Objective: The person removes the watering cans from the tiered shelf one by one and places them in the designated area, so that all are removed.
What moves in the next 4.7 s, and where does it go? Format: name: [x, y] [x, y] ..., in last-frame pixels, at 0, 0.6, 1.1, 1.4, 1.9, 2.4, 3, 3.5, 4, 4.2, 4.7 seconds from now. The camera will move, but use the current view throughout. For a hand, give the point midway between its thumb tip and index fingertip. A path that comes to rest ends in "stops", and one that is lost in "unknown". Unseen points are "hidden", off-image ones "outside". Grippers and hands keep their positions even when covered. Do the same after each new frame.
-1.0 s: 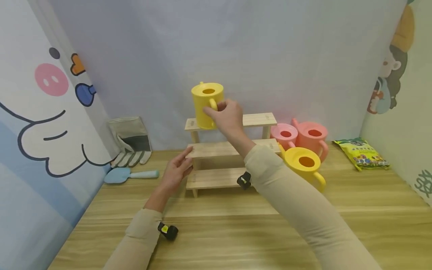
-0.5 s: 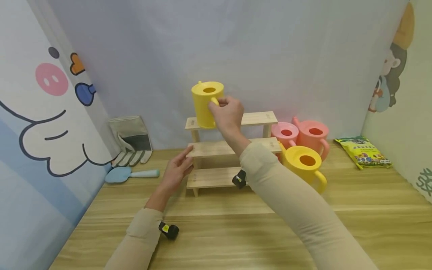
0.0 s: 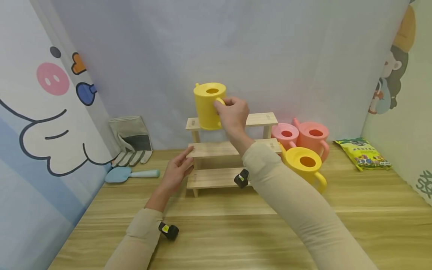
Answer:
yellow watering can: [210, 106] [212, 107] [240, 104] [262, 112] [306, 129] [350, 141] [344, 155] [338, 160] [335, 168] stops
right hand: [214, 105] [218, 106] [246, 106] [270, 113] [315, 129] [357, 140] [352, 152] [347, 159] [349, 166] [348, 170] [345, 172]

